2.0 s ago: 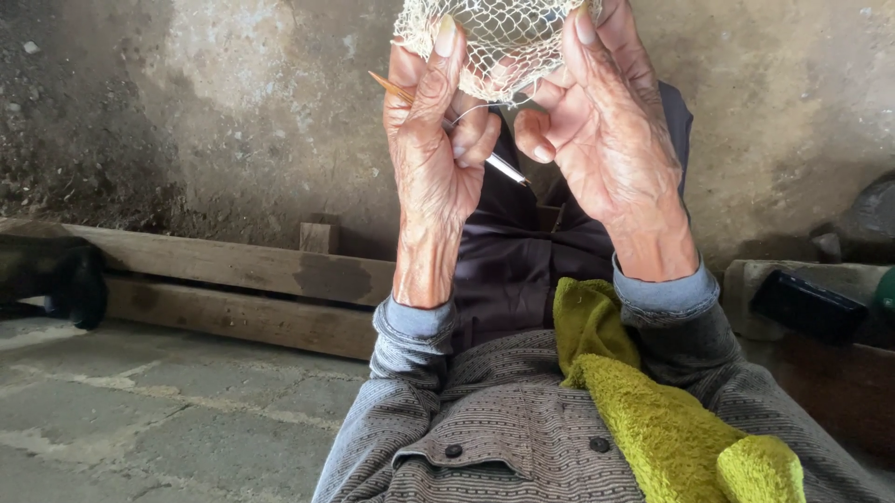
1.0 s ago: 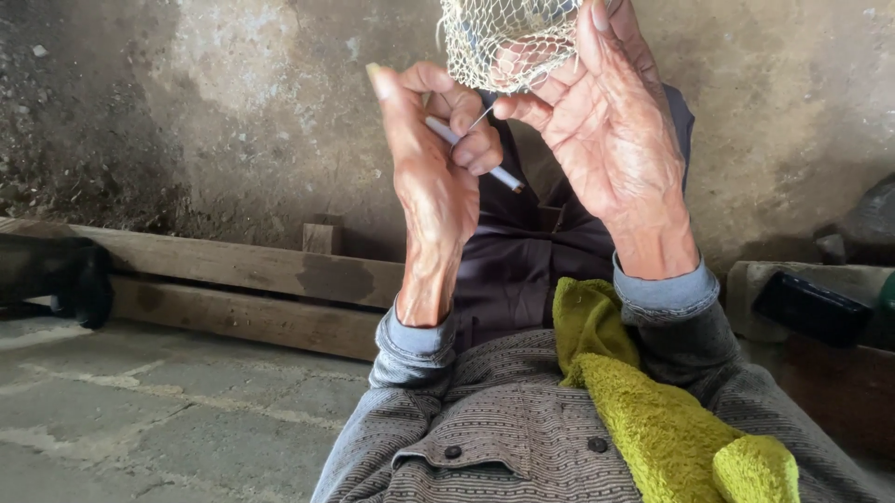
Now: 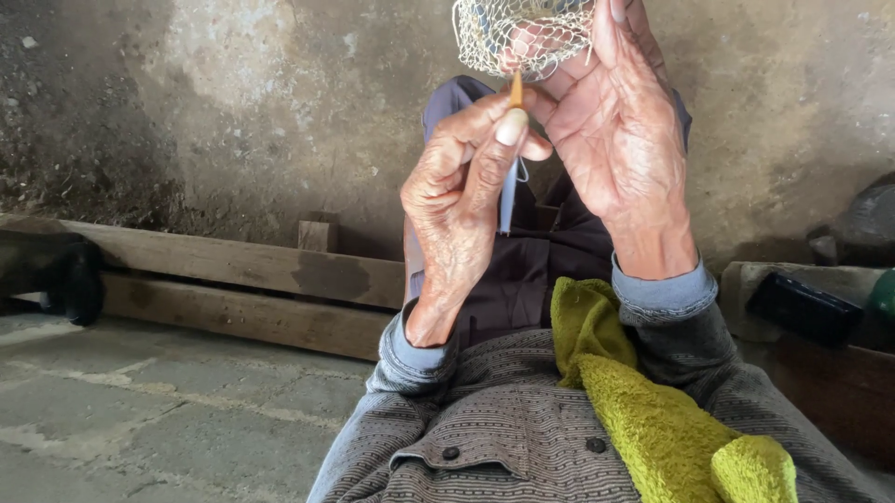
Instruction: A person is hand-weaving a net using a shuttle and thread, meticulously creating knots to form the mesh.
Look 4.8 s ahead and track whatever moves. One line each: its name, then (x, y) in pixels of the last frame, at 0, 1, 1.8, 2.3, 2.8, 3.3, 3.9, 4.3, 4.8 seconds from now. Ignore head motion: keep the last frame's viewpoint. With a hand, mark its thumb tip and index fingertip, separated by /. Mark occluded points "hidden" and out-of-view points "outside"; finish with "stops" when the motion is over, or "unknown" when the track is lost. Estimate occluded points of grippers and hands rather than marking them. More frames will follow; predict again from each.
white mesh net: (520, 34) (522, 32) (521, 32) (526, 26) (534, 19) (529, 26) (533, 37) (528, 48) (536, 56)
orange-tipped netting shuttle with thread: (512, 156) (540, 158) (534, 151) (541, 145) (499, 164) (439, 190) (501, 258) hidden hidden
left hand: (516, 135)/(516, 107) (547, 134)/(542, 98) (544, 128)/(537, 91) (549, 127)/(501, 83) (541, 109)/(534, 86) (370, 272)/(339, 255) (526, 178)/(524, 156) (565, 218)/(567, 197) (579, 205)/(582, 193)
right hand: (606, 16)/outside (604, 12)/outside (597, 18)/outside (600, 14)/(597, 31) (597, 10)/(590, 28) (600, 16)/outside (606, 16)/(598, 8) (593, 37)/(599, 50) (593, 59)/(623, 39)

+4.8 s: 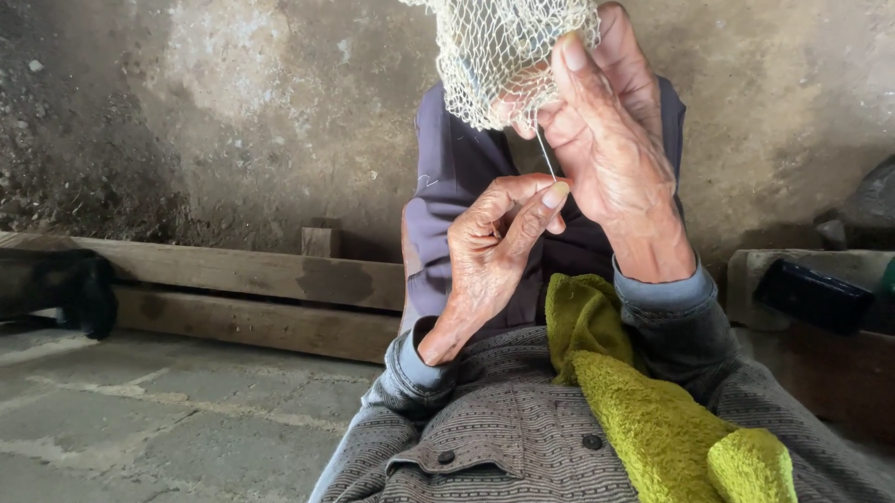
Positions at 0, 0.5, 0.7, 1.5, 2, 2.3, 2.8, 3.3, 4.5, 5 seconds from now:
white mesh net: (506, 56) (510, 57) (514, 64) (488, 65) (479, 64) (478, 62) (472, 56) (459, 55) (539, 57) (536, 23)
orange-tipped netting shuttle with thread: hidden hidden hidden hidden hidden hidden (456, 202) (424, 190) (428, 197) (444, 165)
left hand: (557, 201)/(560, 190) (579, 229)/(584, 213) (572, 229)/(575, 212) (581, 246)/(590, 236) (560, 236)/(570, 226) (566, 232)/(575, 223) (424, 105)/(459, 164) (419, 120)/(414, 128) (437, 130)/(427, 162) (450, 84)/(454, 99)
right hand: (562, 55)/(590, 35) (574, 69)/(607, 17) (546, 108)/(557, 78) (507, 72)/(551, 57) (491, 70)/(565, 64) (479, 62)/outside (487, 68)/(508, 49) (522, 84)/(523, 70) (579, 50)/outside outside

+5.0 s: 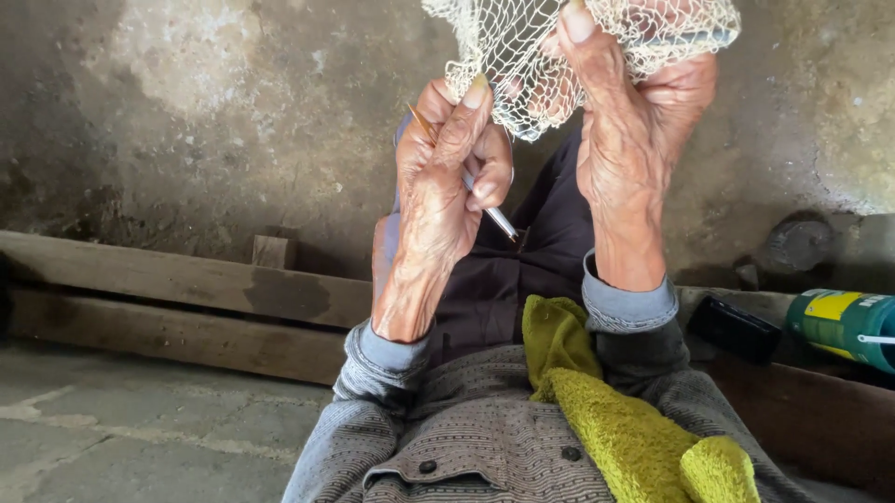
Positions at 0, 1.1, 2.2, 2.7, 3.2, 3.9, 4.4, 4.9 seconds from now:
white mesh net: (566, 53) (572, 23) (635, 32) (659, 37) (662, 38) (674, 42) (666, 37) (610, 13)
orange-tipped netting shuttle with thread: (464, 173) (503, 160) (555, 199) (562, 211) (546, 217) (546, 243) (554, 210) (540, 191)
left hand: (481, 97)/(481, 112) (505, 80)/(461, 91) (544, 88)/(571, 113) (535, 96)/(550, 139) (515, 104)/(549, 142) (581, 133)/(582, 172) (561, 108)/(591, 101) (528, 89)/(527, 99)
right hand: (566, 32)/outside (627, 7)/outside (682, 13)/(725, 85) (706, 8)/(744, 79) (711, 10)/(749, 64) (724, 3)/(779, 22) (687, 6)/outside (779, 16)/outside

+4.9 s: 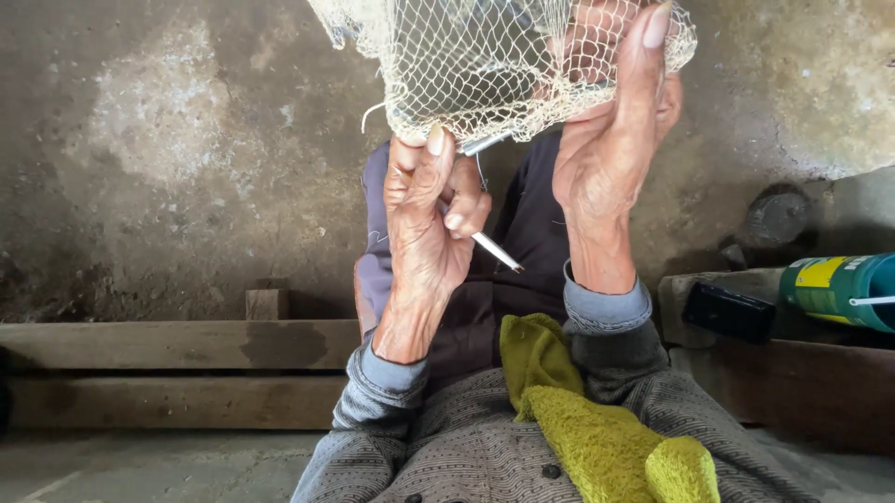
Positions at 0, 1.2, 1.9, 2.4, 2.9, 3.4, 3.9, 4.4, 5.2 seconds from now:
white mesh net: (503, 63) (436, 14) (416, 14) (410, 18) (429, 34) (440, 43) (465, 52) (495, 64) (462, 55)
orange-tipped netting shuttle with thread: (470, 232) (386, 176) (361, 170) (352, 169) (375, 169) (371, 164) (387, 165) (413, 165) (434, 178)
left hand: (440, 142)/(441, 151) (285, 83)/(294, 85) (254, 81)/(255, 82) (241, 89)/(243, 77) (275, 83)/(273, 81) (275, 79)/(276, 74) (303, 76)/(304, 68) (345, 74)/(347, 61) (408, 83)/(397, 101)
right hand: (653, 46)/outside (648, 18)/outside (650, 22)/outside (637, 17)/outside (657, 12)/(641, 5) (603, 20)/outside (615, 22)/outside (636, 25)/(678, 45) (599, 29)/(551, 5)

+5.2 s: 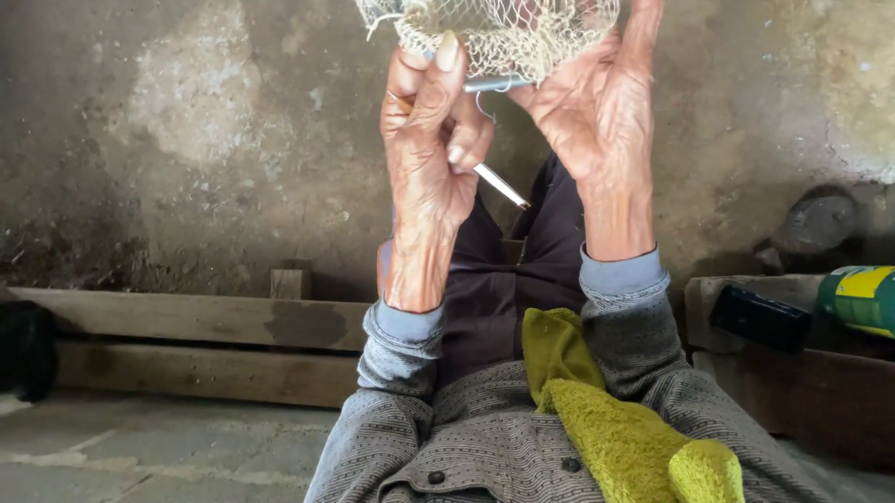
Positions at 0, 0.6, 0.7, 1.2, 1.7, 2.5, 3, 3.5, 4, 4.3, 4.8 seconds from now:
white mesh net: (503, 34) (495, 30) (504, 31) (521, 35) (534, 46) (516, 58) (506, 62) (508, 60) (500, 70) (493, 74) (493, 78)
orange-tipped netting shuttle with thread: (470, 161) (451, 162) (453, 161) (463, 165) (465, 184) (494, 208) (509, 209) (443, 218) hidden hidden hidden
left hand: (449, 61)/(436, 80) (450, 58)/(424, 75) (452, 59)/(426, 78) (442, 58)/(453, 58) (421, 93)/(480, 63) (537, 148)/(531, 154) (582, 188)/(589, 184) (487, 159)/(507, 153) (537, 174)/(543, 148) (535, 171)/(548, 153) (469, 149)/(485, 147)
right hand: (648, 9)/outside (599, 8)/outside (609, 4)/outside (631, 15)/(605, 7) (634, 14)/outside (615, 19)/(612, 16) (603, 19)/(606, 29) (549, 68)/(579, 68) (550, 39)/(566, 24) (541, 56)/(563, 69) (526, 77)/(526, 64)

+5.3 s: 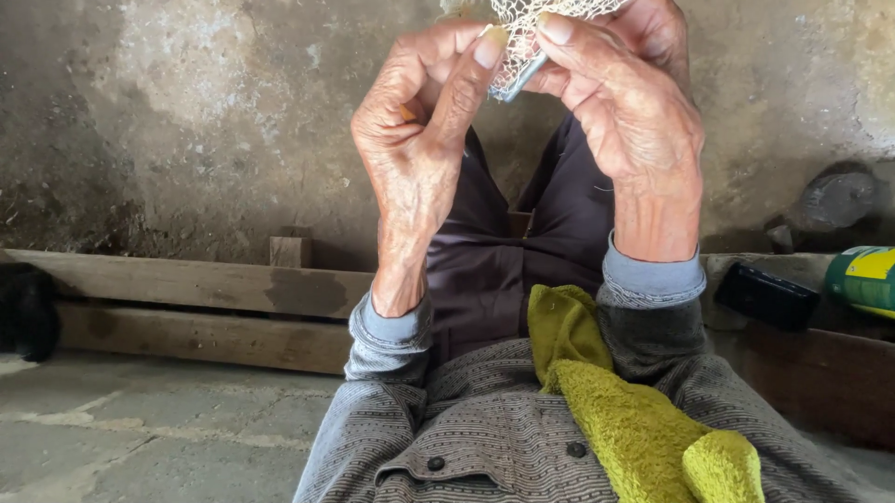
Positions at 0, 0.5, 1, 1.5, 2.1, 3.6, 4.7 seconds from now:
white mesh net: (529, 31) (526, 40) (520, 51) (514, 51) (481, 49) (488, 50) (491, 45)
orange-tipped netting shuttle with thread: (411, 117) (401, 116) (409, 117) (430, 145) (490, 207) (520, 232) hidden
left hand: (492, 54)/(489, 39) (478, 50)/(476, 51) (491, 58)/(486, 53) (481, 55)/(456, 44) (447, 109)/(477, 131) (486, 153)/(528, 173) (492, 165)/(533, 132)
right hand: (546, 24)/(539, 17) (520, 59)/(519, 37) (545, 23)/(539, 35) (534, 25)/(529, 40) (525, 26)/(527, 38) (533, 26)/(561, 54) (529, 26)/(551, 65)

